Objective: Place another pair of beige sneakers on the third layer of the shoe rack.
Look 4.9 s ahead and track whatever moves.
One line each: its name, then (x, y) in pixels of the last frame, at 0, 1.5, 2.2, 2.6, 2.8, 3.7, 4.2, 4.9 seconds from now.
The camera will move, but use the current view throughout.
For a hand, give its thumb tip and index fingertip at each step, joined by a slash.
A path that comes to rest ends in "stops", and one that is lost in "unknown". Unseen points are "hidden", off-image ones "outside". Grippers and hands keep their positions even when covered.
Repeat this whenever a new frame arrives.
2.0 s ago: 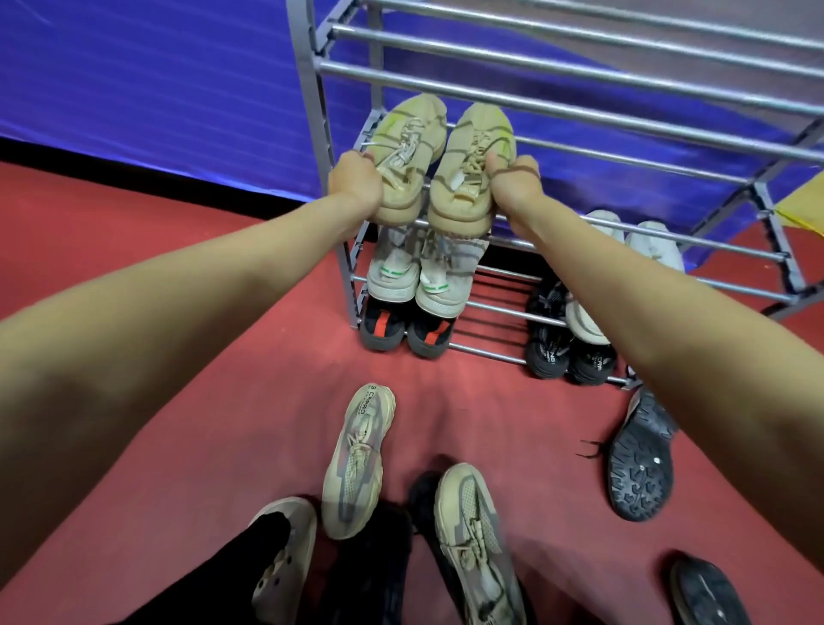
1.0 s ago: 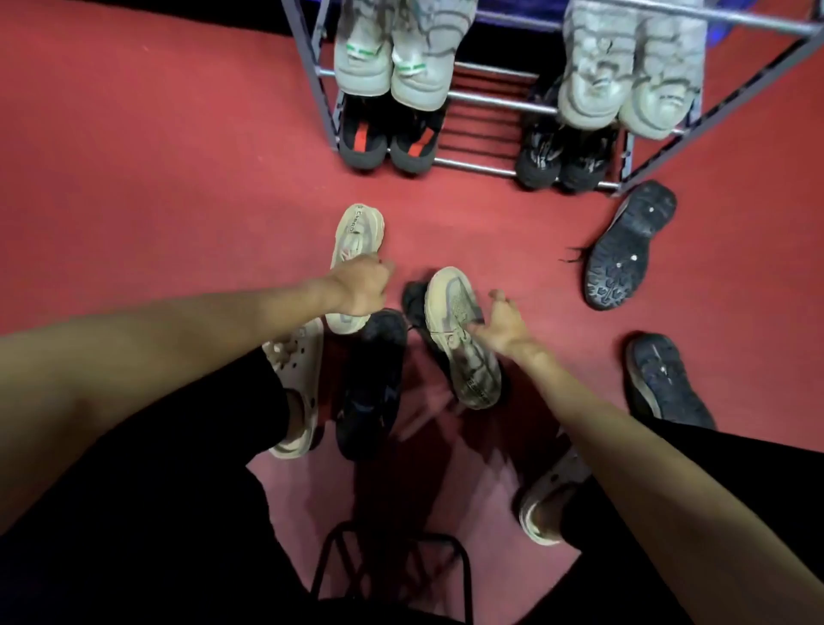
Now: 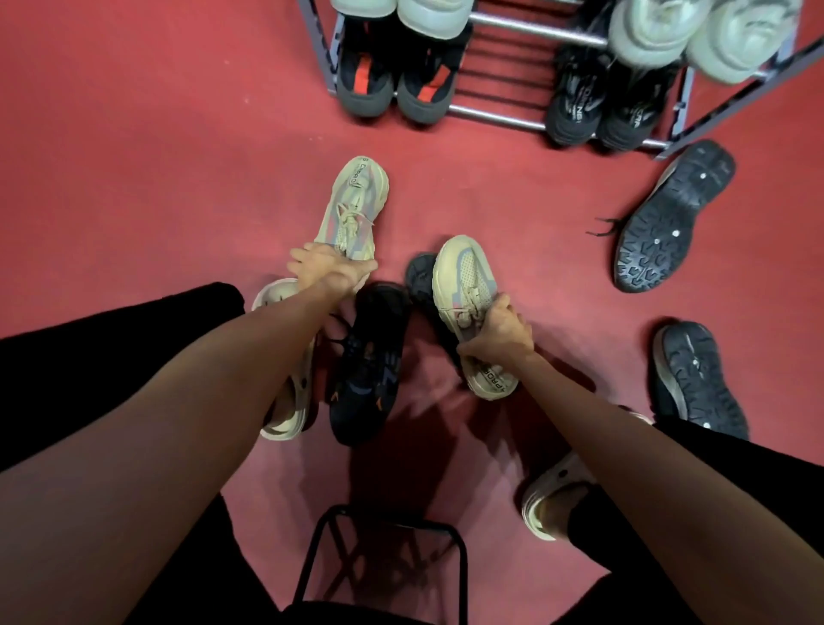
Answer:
beige sneaker with gray stripes: (352, 216) (485, 257) (549, 162) (656, 375) (688, 314) outside outside outside
beige sneaker with gray stripes: (471, 313) (626, 306) (613, 253) (586, 206) (631, 171) outside outside outside
left hand: (379, 258)/(304, 253) (432, 282)/(470, 99) (562, 291)/(494, 358) (530, 277)/(508, 320) (570, 231)/(513, 272) outside outside outside
right hand: (454, 351)/(496, 311) (622, 325)/(580, 296) (795, 244)/(620, 212) (625, 320)/(634, 273) (709, 257)/(665, 253) outside outside outside

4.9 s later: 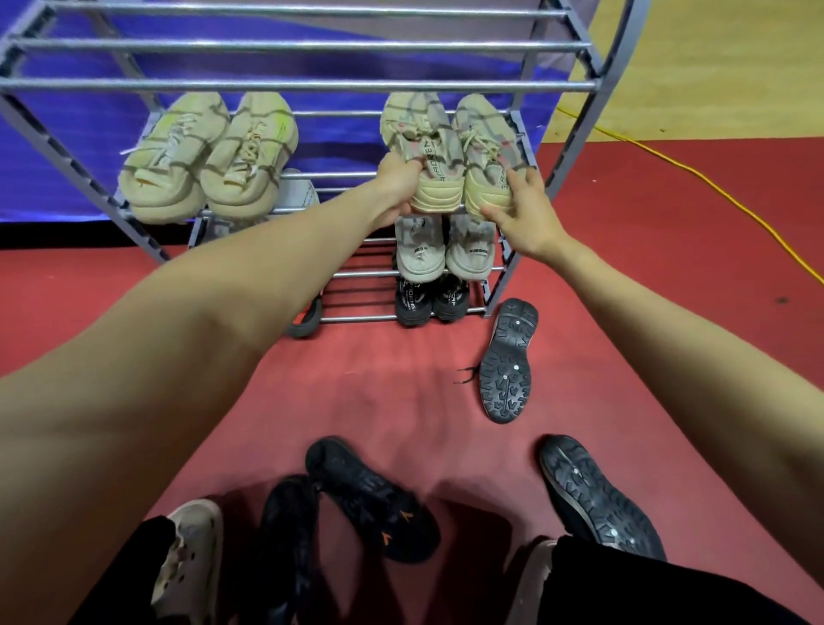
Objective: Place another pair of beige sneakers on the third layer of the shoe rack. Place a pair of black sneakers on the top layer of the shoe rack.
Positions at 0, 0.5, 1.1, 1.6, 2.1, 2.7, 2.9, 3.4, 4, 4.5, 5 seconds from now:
beige sneaker with gray stripes: (424, 149) (426, 154) hidden hidden hidden hidden hidden hidden hidden (435, 126) (435, 126)
black sneaker with orange marks: (287, 548) (287, 548) (287, 548) (294, 561) (295, 484) (316, 448) (318, 448) (319, 446) (308, 443) (250, 381) outside
black sneaker with orange marks: (372, 499) (372, 499) (372, 499) (352, 485) (423, 455) (412, 473) (388, 458) (392, 454) (379, 456) (369, 389) (233, 130)
left hand: (422, 163)/(422, 167) (405, 194)/(418, 219) (259, 469)/(268, 465) (329, 535)/(258, 508) (328, 504)/(301, 448) (284, 504)/(328, 466) (294, 492)/(275, 475) (334, 515)/(308, 505) (304, 490)/(293, 479) (192, 476)/(198, 437) outside
right hand: (483, 207)/(501, 179) (481, 256)/(519, 206) (374, 509)/(382, 459) (360, 554)/(385, 471) (433, 510)/(435, 439) (426, 458)/(386, 453) (399, 437)/(368, 423) (366, 508)/(410, 494) (375, 490)/(377, 485) (383, 420)/(381, 401) (295, 225)/(281, 225)

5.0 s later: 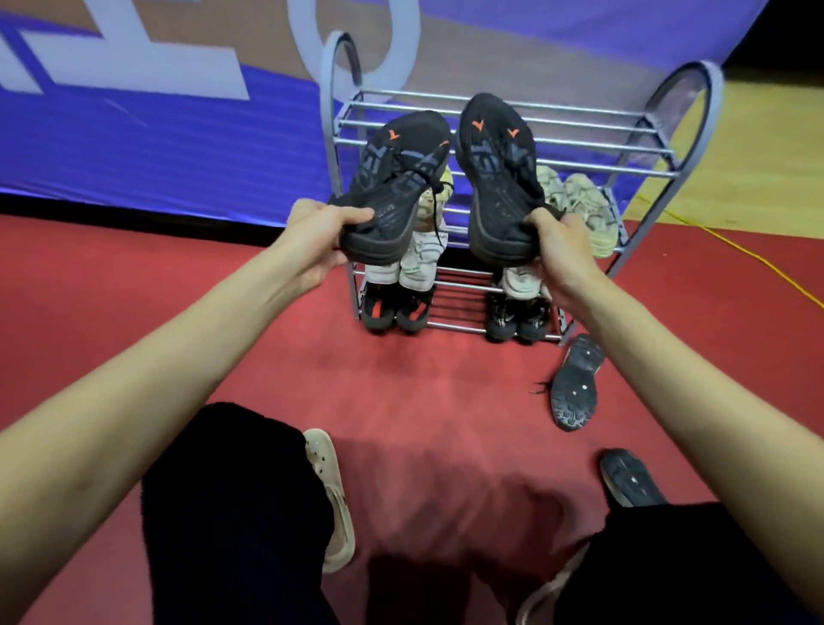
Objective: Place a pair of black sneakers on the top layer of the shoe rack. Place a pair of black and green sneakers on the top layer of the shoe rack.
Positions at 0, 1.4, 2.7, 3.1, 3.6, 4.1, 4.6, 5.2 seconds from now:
black sneaker with orange marks: (394, 186) (376, 110) hidden hidden hidden hidden hidden hidden
black sneaker with orange marks: (498, 178) (434, 119) hidden hidden hidden hidden hidden hidden
black and green sneaker: (577, 383) (577, 383) (577, 383) (580, 378) (563, 375) (468, 400) (445, 450) (445, 448)
black and green sneaker: (630, 479) (630, 479) (655, 513) (649, 513) (642, 494) (585, 452) (540, 406) (503, 423)
left hand: (374, 220)/(373, 221) (352, 109)/(360, 123) (573, 427)/(557, 391) (583, 431)/(571, 389) (559, 383)/(545, 378) (450, 357)/(430, 384) (438, 405)/(432, 405) (451, 480)/(418, 459)
right hand: (521, 221)/(513, 220) (440, 124)/(441, 137) (604, 474)/(625, 454) (597, 479)/(619, 456) (598, 466)/(616, 435) (552, 431)/(567, 397) (525, 398)/(547, 365) (493, 466)/(531, 453)

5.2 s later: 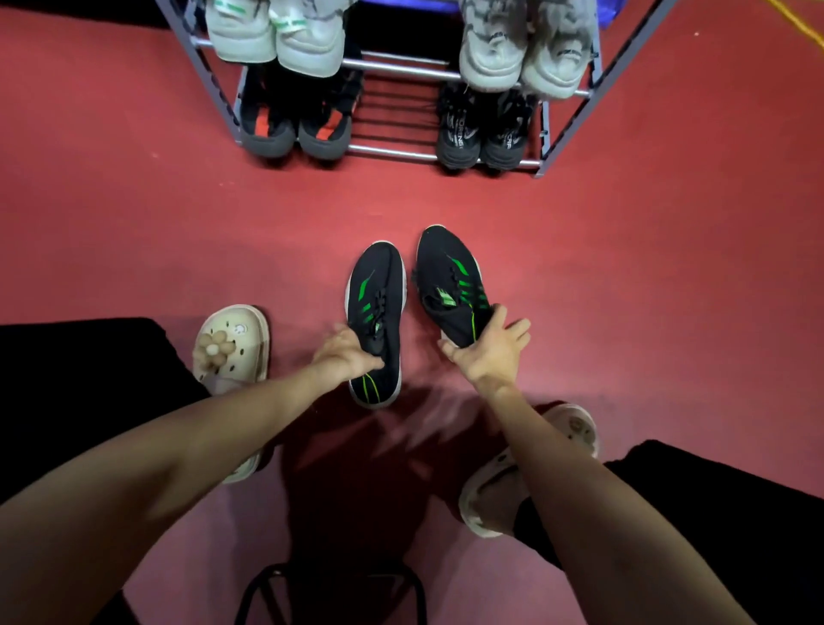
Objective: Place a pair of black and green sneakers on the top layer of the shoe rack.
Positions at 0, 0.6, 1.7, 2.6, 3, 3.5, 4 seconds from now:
black and green sneaker: (375, 322) (376, 321) (406, 89) outside outside outside outside
black and green sneaker: (453, 286) (448, 304) (718, 118) hidden hidden hidden hidden
left hand: (383, 362)/(341, 337) (386, 392)/(361, 386) (363, 188)/(364, 205) outside outside outside outside
right hand: (438, 342)/(489, 322) (448, 350)/(481, 349) (700, 164)/(671, 190) outside outside outside outside

